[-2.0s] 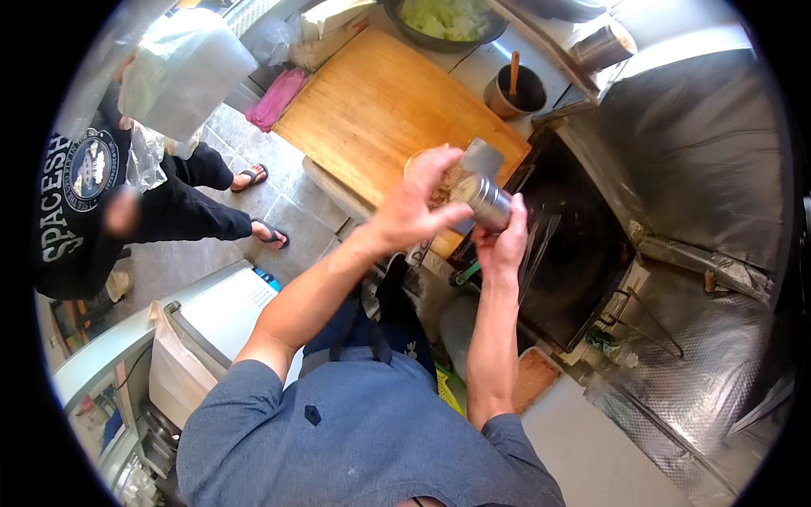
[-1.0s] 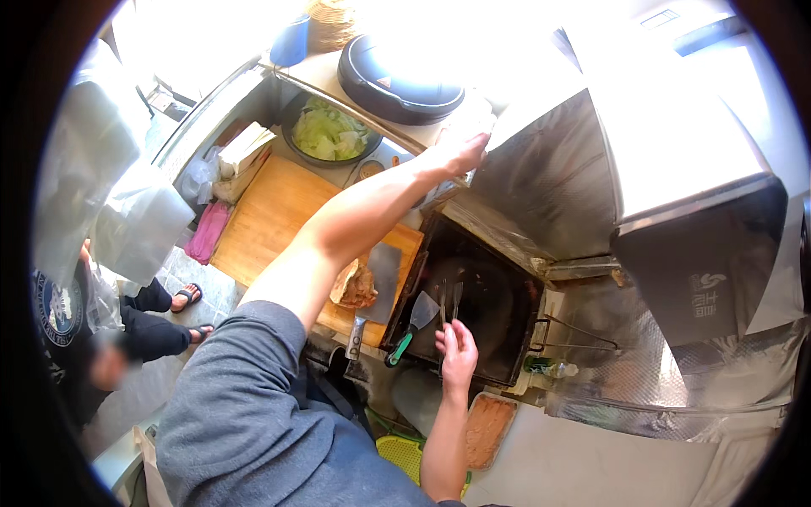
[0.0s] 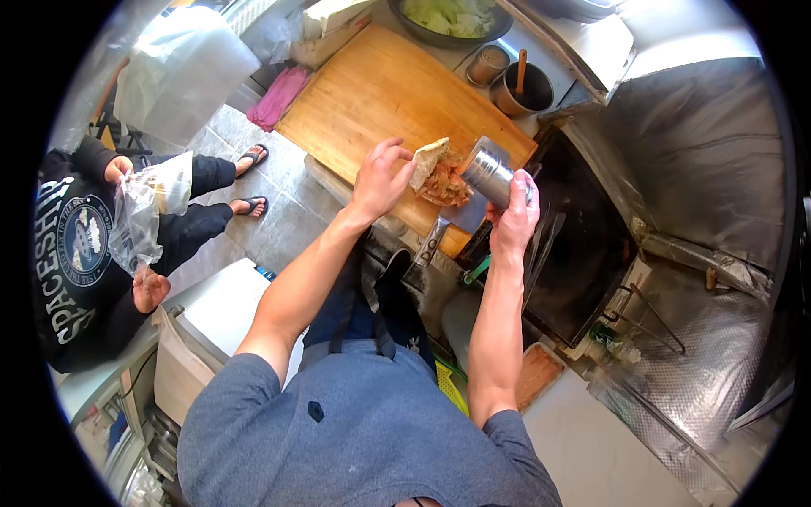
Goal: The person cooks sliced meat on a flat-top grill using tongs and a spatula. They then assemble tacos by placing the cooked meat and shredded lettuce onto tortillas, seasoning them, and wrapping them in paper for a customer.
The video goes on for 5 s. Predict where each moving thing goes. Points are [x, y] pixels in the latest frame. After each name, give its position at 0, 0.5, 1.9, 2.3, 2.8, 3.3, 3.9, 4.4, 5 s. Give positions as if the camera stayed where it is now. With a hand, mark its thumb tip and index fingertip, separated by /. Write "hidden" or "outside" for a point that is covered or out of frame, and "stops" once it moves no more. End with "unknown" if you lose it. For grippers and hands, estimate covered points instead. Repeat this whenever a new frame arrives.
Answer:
steel shaker with orange-stained top: [492, 175] [493, 188] [585, 109] [624, 39] [618, 51] stops
metal tongs: [542, 257] [542, 257] [542, 257] [555, 259] [495, 27] [482, 30] [493, 232] [464, 252] [460, 252]
meat-filled flatbread: [440, 175] [440, 174] [459, 189] [459, 189] [437, 170] [437, 174] [438, 174] [440, 167] [441, 164]
left hand: [411, 164]/[406, 156] [414, 166]/[410, 159] [595, 136]/[589, 81] [632, 71]/[626, 33] [418, 152]/[414, 139] [420, 178]/[413, 159] [409, 155]/[410, 160] [446, 205]/[455, 182] [444, 200]/[454, 175]
right hand: [524, 175]/[514, 169] [516, 183]/[523, 180] [518, 230]/[549, 228] [527, 279]/[529, 283] [508, 67]/[514, 75] [502, 53]/[494, 62] [501, 285]/[489, 288] [464, 280]/[454, 285] [459, 277]/[451, 284]

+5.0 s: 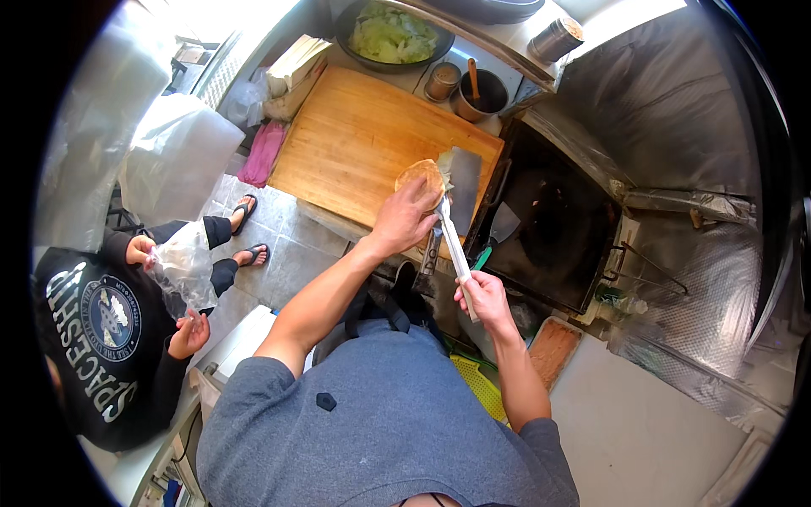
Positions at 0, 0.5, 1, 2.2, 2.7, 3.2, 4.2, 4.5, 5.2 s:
metal tongs: [457, 256] [481, 202] [465, 253] [486, 228] [525, 227] [528, 235] stops
piece of lettuce: [445, 170] [450, 185] [446, 182] [446, 195] stops
white paper sleeve: hidden hidden hidden hidden hidden hidden [401, 74] [411, 220] [425, 257]
left hand: [433, 213]/[436, 189] [434, 217]/[439, 191] [425, 212]/[432, 187] [431, 213]/[434, 187] [361, 110]/[360, 82] [303, 72]/[306, 62] [382, 92]/[387, 87] [417, 188]/[413, 177] [410, 216]/[422, 228]
right hand: [462, 277]/[457, 284] [491, 219]/[486, 228] [475, 272]/[467, 280] [502, 254]/[498, 262] [514, 259]/[533, 257] [523, 256]/[541, 250] [486, 235]/[502, 216] [438, 231]/[429, 243] [458, 258]/[432, 240]

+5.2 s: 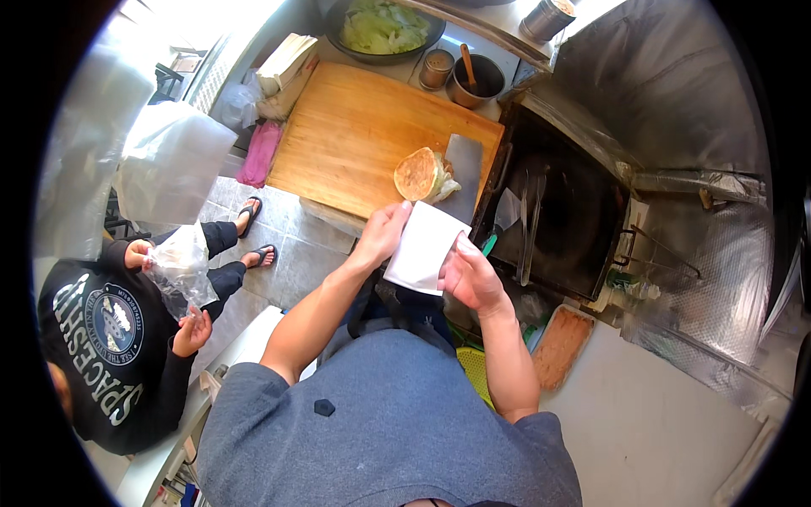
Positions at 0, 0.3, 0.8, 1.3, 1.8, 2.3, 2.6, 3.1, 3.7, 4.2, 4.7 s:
metal tongs: [531, 226] [531, 226] [503, 244] [450, 247] [485, 240] [463, 231] [486, 249] [458, 211] [471, 205] [475, 205] [466, 206]
meat-filled flatbread: [423, 175] [423, 175] [423, 175] [426, 172] [428, 173] [422, 170] [425, 175] [425, 169] [448, 153] stops
white paper sleeve: [426, 247] [421, 245] [380, 216] [407, 225] [412, 227] [414, 223] [416, 226] [375, 171] [414, 183] [413, 190] [418, 183]
left hand: [410, 205]/[424, 218] [412, 204]/[425, 221] [374, 176]/[387, 182] [421, 193]/[431, 179] [427, 199]/[437, 182] [426, 198]/[437, 180] [427, 200]/[437, 181] [354, 142]/[365, 145] [395, 156]/[407, 165] [396, 159]/[412, 168] [393, 149]/[412, 157]
right hand: [459, 246]/[432, 229] [448, 246]/[436, 238] [505, 269]/[497, 271] [454, 260]/[447, 266] [494, 264]/[484, 269] [471, 249]/[463, 255] [499, 267]/[491, 273] [474, 233]/[471, 243] [487, 237]/[482, 242] [492, 239]/[484, 242] [485, 240]/[480, 248]

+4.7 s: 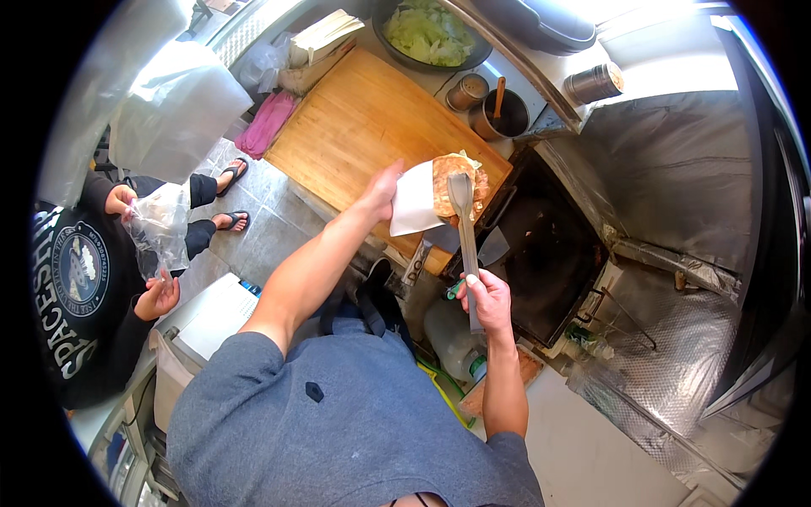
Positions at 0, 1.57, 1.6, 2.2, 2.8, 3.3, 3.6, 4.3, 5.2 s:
metal tongs: [466, 246] [479, 246] [479, 247] [492, 245] [518, 260] hidden hidden hidden hidden
meat-filled flatbread: [459, 186] [463, 182] [463, 184] [460, 179] [457, 172] [490, 197] [472, 171] [138, 235] hidden
white paper sleeve: [416, 199] [424, 189] [424, 190] [424, 184] [427, 179] [455, 195] [438, 188] [136, 266] hidden
clear plastic bag: [157, 228] [157, 228] [157, 228] [157, 228] [157, 228] [157, 228] [157, 228] [173, 252] [169, 222]
left hand: [402, 159]/[417, 171] [418, 146]/[436, 160] [418, 147]/[437, 160] [422, 140]/[453, 153] [420, 134]/[460, 146] [455, 155]/[478, 166] [422, 149]/[444, 153] [219, 226]/[196, 217] [173, 248]/[157, 216]
right hand: [468, 275]/[462, 281] [485, 276]/[479, 283] [486, 276]/[480, 282] [501, 273]/[497, 286] [509, 280]/[516, 286] [493, 203]/[497, 199] [473, 186]/[476, 177] [144, 234]/[128, 215] [147, 227]/[142, 225]

